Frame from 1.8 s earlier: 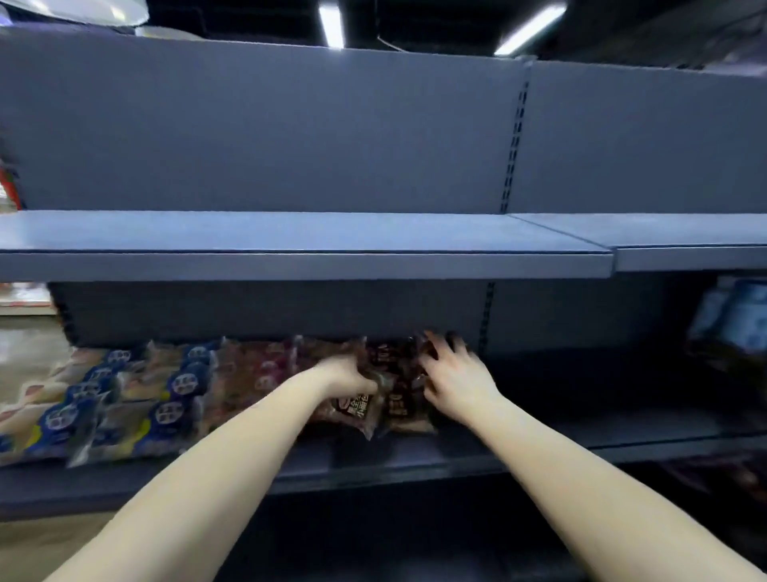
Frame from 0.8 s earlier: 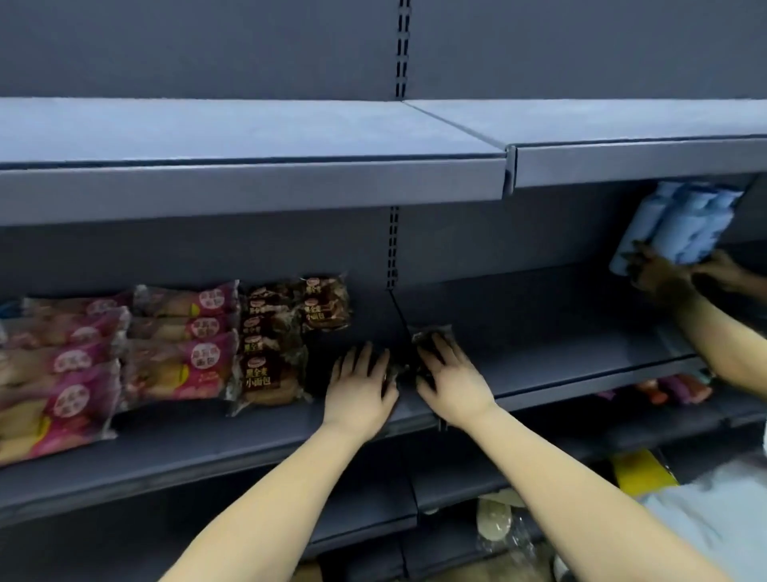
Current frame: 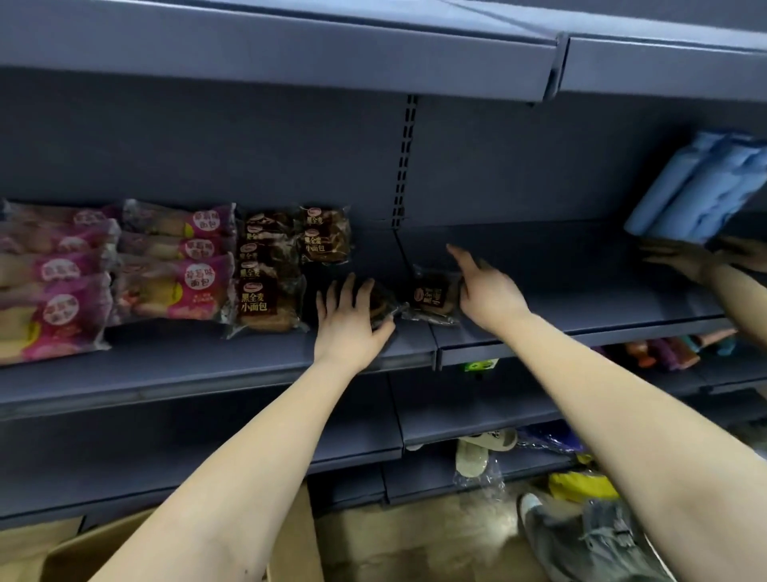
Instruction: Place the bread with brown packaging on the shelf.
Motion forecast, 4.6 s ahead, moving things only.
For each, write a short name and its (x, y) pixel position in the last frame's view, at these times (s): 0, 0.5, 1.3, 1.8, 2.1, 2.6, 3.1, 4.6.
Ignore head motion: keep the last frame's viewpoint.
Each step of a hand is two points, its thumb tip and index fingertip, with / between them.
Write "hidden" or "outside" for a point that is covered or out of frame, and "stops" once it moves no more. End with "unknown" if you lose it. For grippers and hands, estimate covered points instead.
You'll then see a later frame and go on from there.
brown packaged bread: (369, 306) (370, 304) (362, 326) (362, 321) (360, 314) (368, 328) (347, 296) (323, 278)
brown packaged bread: (433, 296) (437, 289) (327, 254) stops
left hand: (388, 316)/(367, 280) (384, 317)/(368, 281) (367, 351)/(362, 328) (369, 350)/(360, 330) (366, 336)/(352, 275) (353, 362)/(372, 285) (311, 332)/(283, 290) (306, 335)/(288, 298)
right hand: (466, 283)/(450, 239) (431, 306)/(439, 272) (326, 275)/(316, 235) (343, 267)/(341, 233) (387, 281)/(384, 246) (367, 354)/(363, 297) (361, 314)/(361, 267) (303, 288)/(331, 246)

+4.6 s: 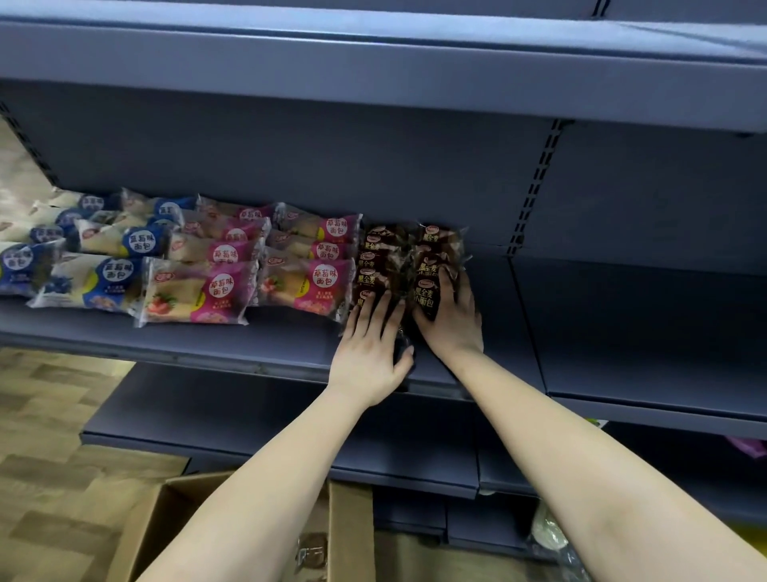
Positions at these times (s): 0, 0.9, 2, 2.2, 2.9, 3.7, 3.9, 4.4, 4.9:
brown packaged bread: hidden hidden hidden hidden outside (68, 485) (6, 425) outside (276, 308)
brown packaged bread: hidden hidden hidden hidden (301, 555) (128, 460) (88, 397) (209, 264) (451, 295)
left hand: (407, 348)/(395, 308) (232, 372)/(204, 337) outside outside outside/(241, 565) (109, 495)/(97, 446) (52, 471)/(47, 409) (130, 301)/(117, 230) (350, 316)/(372, 247)
right hand: (411, 302)/(444, 265) (248, 329)/(249, 306) outside/(241, 565) (274, 572)/(270, 543) (296, 570)/(302, 532) (118, 478)/(141, 425) (79, 417)/(96, 356) (192, 275)/(216, 225) (440, 309)/(462, 265)

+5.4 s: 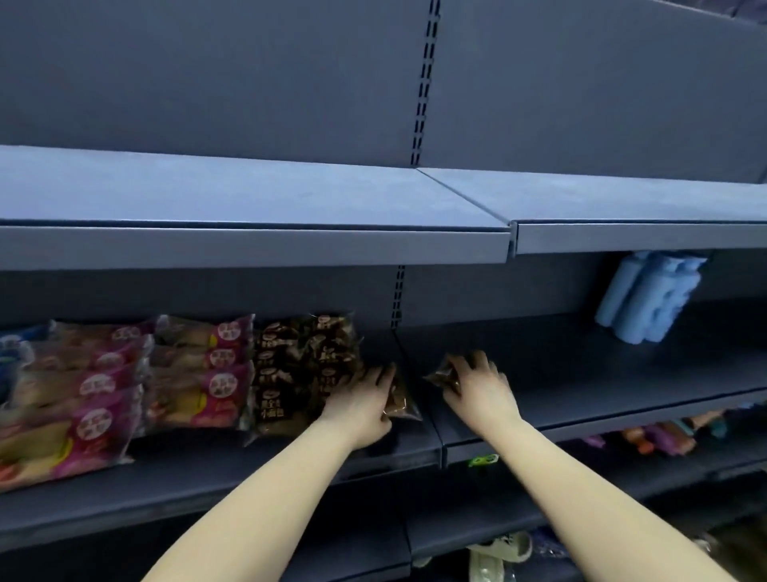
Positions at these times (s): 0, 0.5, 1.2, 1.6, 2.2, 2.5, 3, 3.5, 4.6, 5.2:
brown packaged bread: (393, 397) (434, 405) (411, 421) stops
brown packaged bread: (446, 376) (453, 400) (387, 365) (295, 404) (266, 446) (291, 474) (342, 432) (344, 400) stops
left hand: (387, 409)/(393, 354) (447, 423)/(424, 380) (360, 382)/(336, 318) (295, 390)/(288, 373) (300, 430)/(282, 388) (315, 465)/(301, 408) (341, 430)/(327, 401) (307, 432)/(286, 387) (297, 444)/(292, 403) (298, 442)/(296, 404)
right hand: (445, 388)/(449, 352) (446, 407)/(451, 376) (383, 373)/(390, 353) (302, 376)/(302, 364) (284, 398)/(293, 385) (311, 428)/(304, 425) (343, 461)/(345, 397) (357, 418)/(359, 371) (320, 423)/(327, 393) (317, 423)/(321, 381)

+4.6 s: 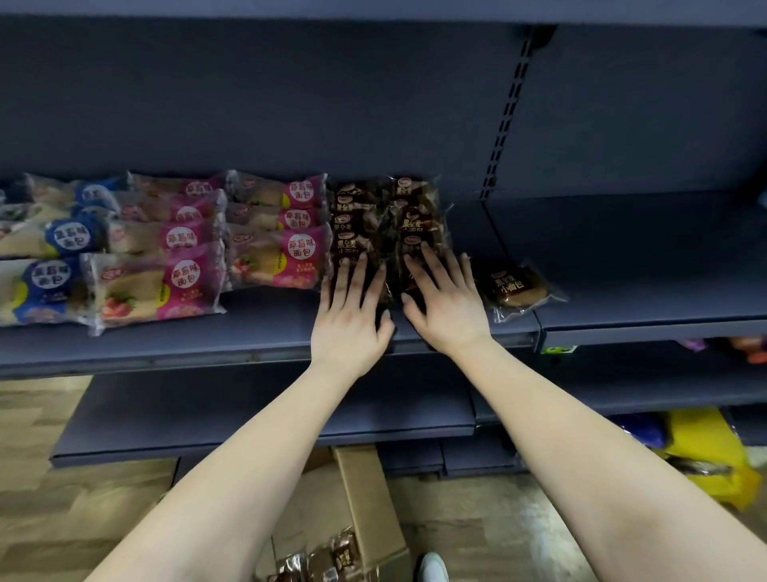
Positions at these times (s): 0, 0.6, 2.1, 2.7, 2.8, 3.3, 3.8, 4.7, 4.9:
brown packaged bread: (516, 289) (516, 289) (541, 291) (554, 288) (556, 279) (516, 228) (481, 193) (484, 187) (478, 194)
left hand: (381, 312)/(374, 271) (381, 310)/(378, 273) (526, 309)/(513, 254) (527, 311)/(500, 267) (532, 302)/(515, 249) (455, 247)/(426, 201) (442, 251)/(411, 209) (426, 242)/(402, 203) (380, 245)/(351, 205)
right hand: (405, 294)/(411, 264) (403, 293)/(405, 250) (526, 313)/(539, 266) (547, 306)/(546, 274) (530, 313)/(536, 256) (514, 249)/(516, 210) (490, 218)/(485, 178) (475, 207)/(489, 156) (437, 191)/(448, 141)

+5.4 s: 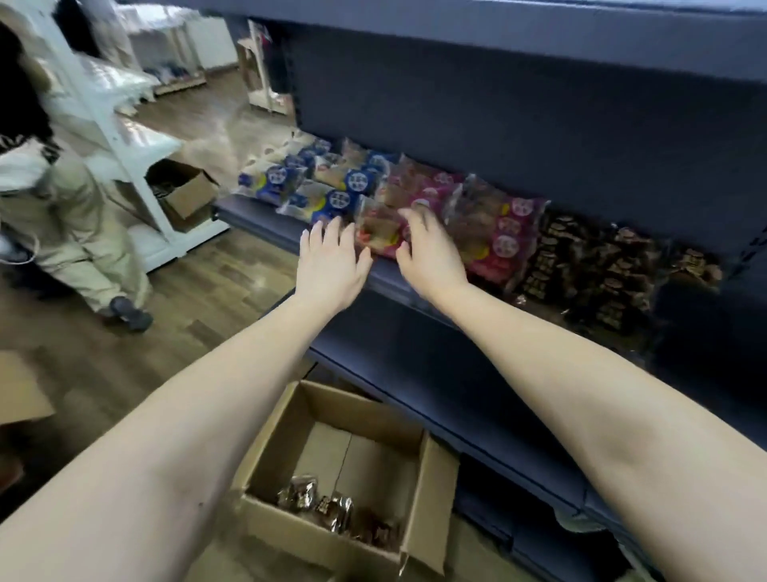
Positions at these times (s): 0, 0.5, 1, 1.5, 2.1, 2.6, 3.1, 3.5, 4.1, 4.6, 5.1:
brown packaged bread: hidden hidden hidden hidden (336, 513) (327, 482) (296, 369) (268, 266) (446, 211) (744, 321) (737, 377)
brown packaged bread: hidden hidden hidden hidden (367, 524) (366, 485) (326, 375) (292, 274) (543, 258) outside outside
left hand: (364, 250)/(347, 226) (279, 374)/(266, 366) (310, 488)/(304, 477) (328, 506)/(330, 485) (325, 521)/(350, 501) (320, 492)/(340, 462) (288, 385)/(294, 364) (262, 280)/(262, 242) (458, 226)/(464, 178) (729, 339)/outside (746, 401)/outside
right hand: (404, 242)/(402, 209) (321, 371)/(313, 348) (352, 473)/(349, 454) (362, 518)/(354, 494) (362, 541)/(353, 513) (359, 493)/(363, 469) (315, 384)/(325, 362) (279, 290)/(289, 258) (520, 263)/(553, 227) outside outside

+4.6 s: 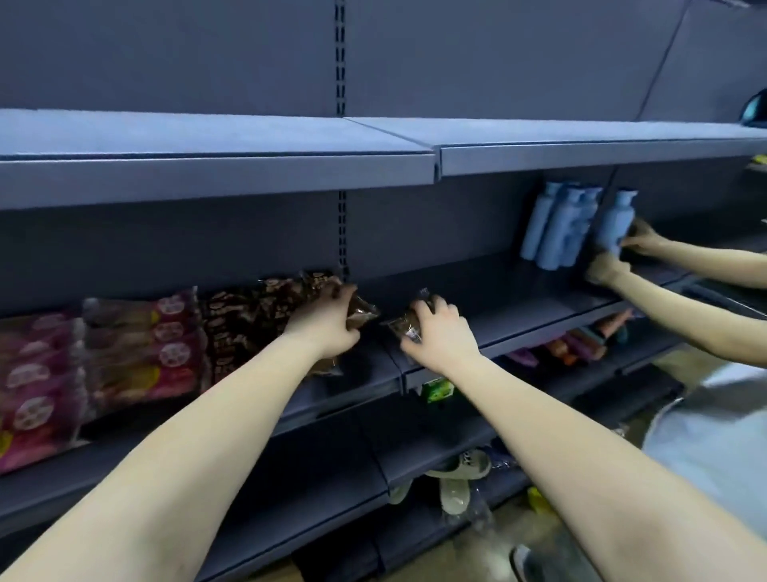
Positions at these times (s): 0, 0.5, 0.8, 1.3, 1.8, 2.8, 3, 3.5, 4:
brown packaged bread: (355, 312) (379, 341) (371, 349) stops
brown packaged bread: (411, 323) (416, 340) (416, 347) (422, 346) (347, 320) (257, 349) (285, 347) (341, 300) (340, 295)
left hand: (357, 327)/(354, 278) (391, 350)/(379, 311) (399, 358)/(387, 325) (401, 353)/(385, 325) (343, 339)/(331, 285) (255, 342)/(228, 326) (276, 343)/(262, 328) (296, 315)/(288, 297) (308, 312)/(291, 292)
right hand: (404, 338)/(414, 303) (408, 349)/(423, 321) (401, 358)/(420, 318) (411, 354)/(418, 327) (344, 332)/(346, 311) (285, 385)/(278, 322) (298, 384)/(305, 336) (356, 324)/(361, 292) (352, 306)/(344, 282)

